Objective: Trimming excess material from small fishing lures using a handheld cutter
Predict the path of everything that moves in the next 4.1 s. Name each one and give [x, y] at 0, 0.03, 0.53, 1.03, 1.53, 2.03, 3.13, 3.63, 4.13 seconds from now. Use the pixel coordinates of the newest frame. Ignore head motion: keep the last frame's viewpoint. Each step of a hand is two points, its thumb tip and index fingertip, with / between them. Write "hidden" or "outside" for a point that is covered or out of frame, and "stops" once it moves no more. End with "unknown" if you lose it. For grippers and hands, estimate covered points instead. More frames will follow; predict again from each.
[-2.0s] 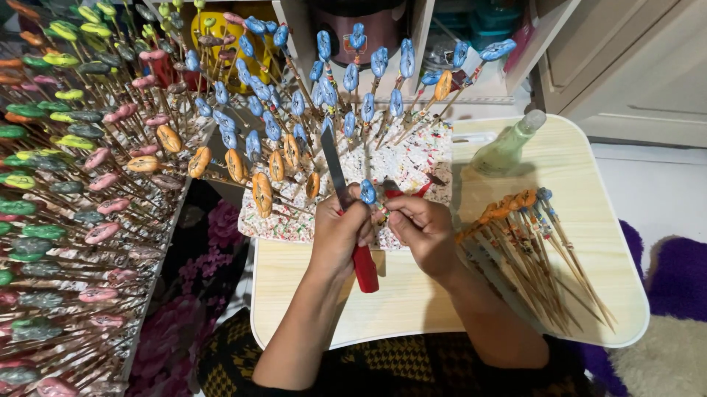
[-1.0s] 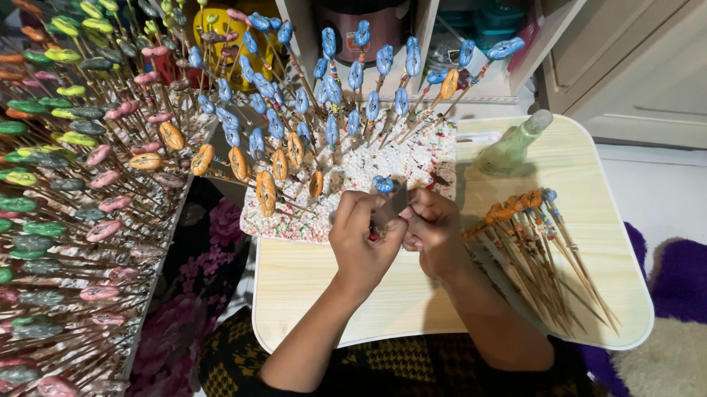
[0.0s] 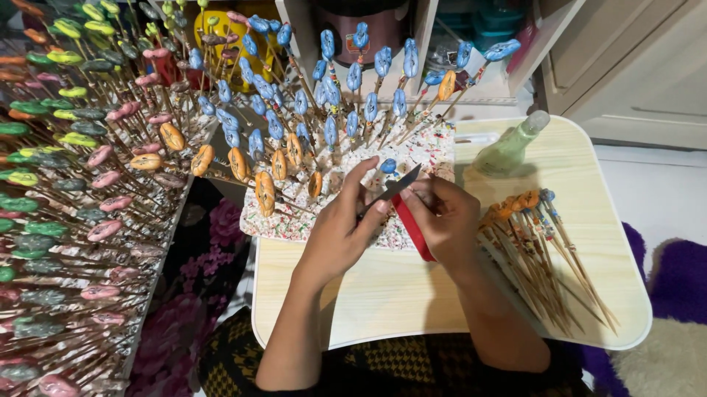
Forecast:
red-handled knife: [373, 206] [373, 205] [375, 195] [376, 194] [375, 195] [377, 193] [358, 200] [342, 205] [343, 203]
blue lure on a stick: [388, 167] [387, 168] [386, 169] [386, 169] [387, 169] [381, 174] [384, 170] [372, 182] [364, 186]
left hand: [384, 203]/[374, 162] [386, 204]/[377, 162] [378, 197]/[379, 162] [375, 196]/[380, 162] [374, 196]/[380, 163] [377, 198]/[377, 169] [382, 195]/[371, 176] [375, 192]/[371, 186] [372, 194]/[369, 188]
right hand: [403, 193]/[408, 189] [404, 194]/[409, 189] [403, 194]/[410, 187] [402, 194]/[410, 189] [401, 194]/[409, 189] [396, 196]/[404, 194] [395, 196]/[399, 189] [395, 204]/[395, 193] [385, 211]/[387, 199]

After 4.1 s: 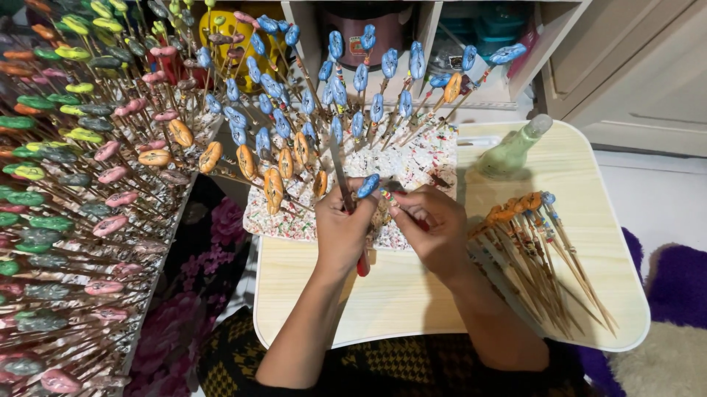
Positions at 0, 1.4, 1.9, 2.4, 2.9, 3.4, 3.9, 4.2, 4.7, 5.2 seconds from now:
red-handled knife: [348, 203] [349, 204] [349, 203] [368, 205] [322, 207] [358, 203] [417, 187] [505, 182] [528, 189] [539, 186]
blue lure on a stick: [369, 186] [372, 181] [369, 183] [382, 176] [390, 167] [397, 161] [463, 156] [575, 153] [554, 184] [544, 195]
left hand: [377, 194]/[374, 188] [381, 195]/[373, 195] [376, 202]/[373, 203] [388, 206]/[389, 197] [358, 187]/[347, 176] [382, 188]/[373, 179] [450, 184]/[440, 184] [533, 196]/[514, 192] [532, 201]/[522, 188] [539, 199]/[529, 185]
right hand: [389, 211]/[392, 200] [391, 203]/[397, 197] [383, 212]/[390, 200] [400, 206]/[406, 198] [403, 201]/[412, 194] [407, 195]/[417, 191] [471, 195]/[478, 188] [577, 192]/[590, 188] [563, 216]/[562, 214] [558, 226]/[555, 219]

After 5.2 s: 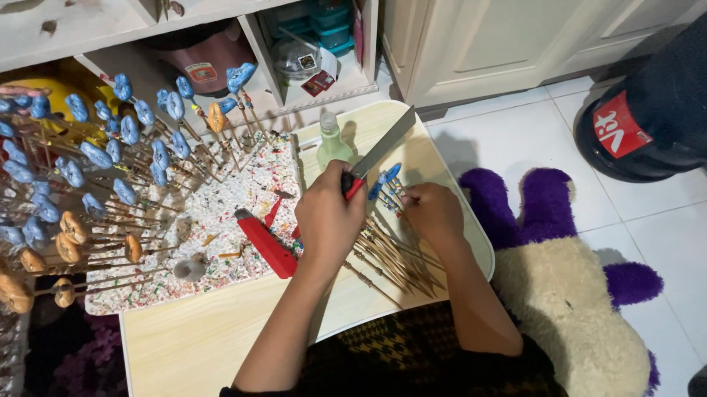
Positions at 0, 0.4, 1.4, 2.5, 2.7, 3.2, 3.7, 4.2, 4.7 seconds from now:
red-handled knife: [358, 173] [341, 175] [192, 192] [197, 203] [183, 203] [183, 212] [189, 221] [197, 223] [200, 222]
blue lure on a stick: [392, 173] [390, 175] [362, 182] stops
orange lure on a stick: [215, 117] [215, 117] [238, 110] [235, 135] [227, 128] [216, 166] [215, 179] [211, 195] [208, 198]
left hand: [361, 186]/[350, 175] [349, 188]/[337, 176] [208, 189]/[207, 191] [215, 188]/[217, 191] [198, 193]/[201, 189] [160, 216]/[190, 189] [179, 229]/[187, 197] [188, 235]/[193, 202] [192, 236]/[195, 206]
right hand: [407, 199]/[407, 193] [401, 178]/[400, 173] [236, 140]/[245, 128] [249, 149]/[245, 139] [244, 156]/[233, 146] [249, 181]/[242, 185] [251, 191]/[240, 195] [251, 212]/[243, 215] [248, 214]/[239, 217]

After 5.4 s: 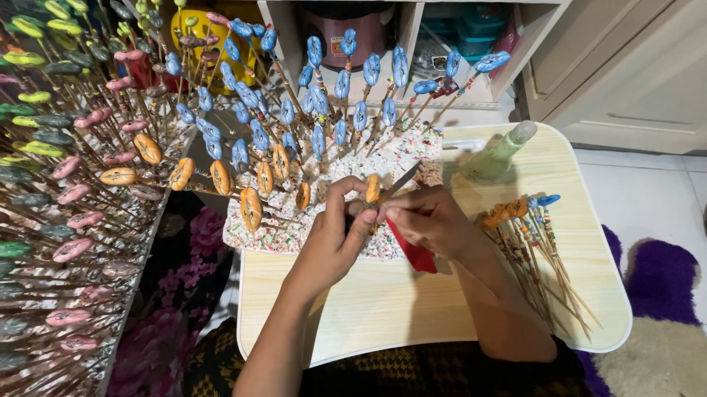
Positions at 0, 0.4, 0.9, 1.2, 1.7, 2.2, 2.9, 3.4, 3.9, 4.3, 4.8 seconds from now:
orange lure on a stick: [372, 189] [389, 176] [388, 177] [389, 174] [392, 175] [388, 175] [393, 180] [387, 182] [376, 191] [378, 188] [361, 204]
left hand: [369, 212]/[368, 187] [373, 214]/[380, 177] [371, 215]/[380, 178] [370, 217]/[380, 176] [369, 218]/[382, 180] [365, 218]/[378, 176] [370, 222]/[382, 182] [368, 218]/[381, 174] [368, 217]/[371, 182] [369, 217]/[376, 176] [370, 216]/[365, 195]
right hand: [395, 215]/[380, 206] [409, 202]/[397, 191] [408, 198]/[398, 187] [408, 199]/[397, 188] [413, 199]/[404, 193] [406, 199]/[394, 205] [413, 201]/[397, 200] [403, 205]/[396, 201] [396, 213]/[385, 203] [403, 204]/[391, 211] [384, 221]/[374, 217]

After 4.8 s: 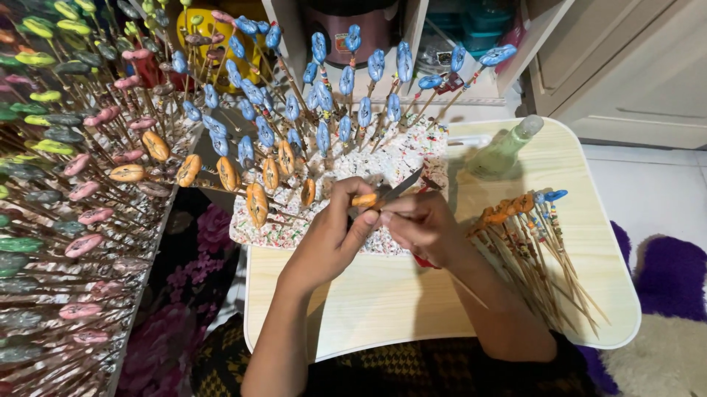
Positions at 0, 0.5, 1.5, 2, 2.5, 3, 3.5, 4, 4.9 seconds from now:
red-handled knife: [378, 204] [377, 205] [379, 207] [380, 207] [375, 205] [372, 203] [371, 204] [368, 204] [358, 203]
orange lure on a stick: [365, 201] [382, 188] [386, 189] [386, 190] [372, 192] [384, 178] [388, 176] [382, 178] [384, 164]
left hand: [374, 213]/[368, 192] [372, 213]/[383, 179] [369, 219]/[383, 187] [370, 219]/[386, 188] [370, 218]/[369, 192] [368, 212]/[374, 178] [367, 215]/[374, 172] [362, 214]/[363, 166] [373, 196]/[366, 192]
right hand: [388, 218]/[378, 214] [408, 203]/[401, 195] [411, 205]/[395, 204] [409, 207]/[402, 198] [386, 219]/[374, 214] [400, 209]/[388, 205] [402, 203]/[390, 196] [393, 208]/[386, 198] [393, 199]/[385, 200]

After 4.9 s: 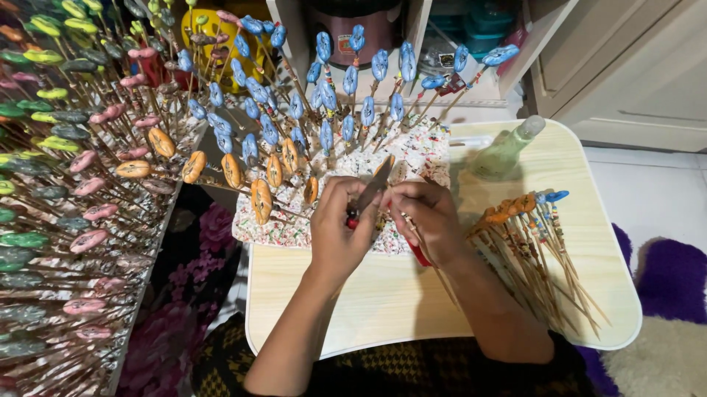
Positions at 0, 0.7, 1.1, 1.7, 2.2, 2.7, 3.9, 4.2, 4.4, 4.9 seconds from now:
red-handled knife: [362, 202] [367, 215] [367, 213] [366, 218] [367, 216] [344, 205] [344, 205] [346, 205] [337, 205] [345, 208]
orange lure on a stick: [388, 164] [377, 173] [376, 177] [374, 177] [376, 179] [376, 178] [360, 184] [357, 183] [357, 184] [362, 180]
left hand: [377, 195]/[370, 191] [372, 202]/[375, 191] [374, 200]/[375, 192] [373, 202]/[377, 194] [379, 203]/[376, 196] [380, 199]/[373, 188] [364, 198]/[361, 195] [361, 200]/[358, 199] [361, 200]/[360, 200] [369, 204]/[367, 200]
right hand: [397, 198]/[388, 200] [393, 210]/[376, 200] [388, 205]/[385, 234] [392, 211]/[378, 207] [392, 209]/[382, 226] [391, 208]/[377, 202] [379, 207]/[378, 214] [371, 207]/[371, 212] [376, 207]/[377, 215] [381, 204]/[376, 218]

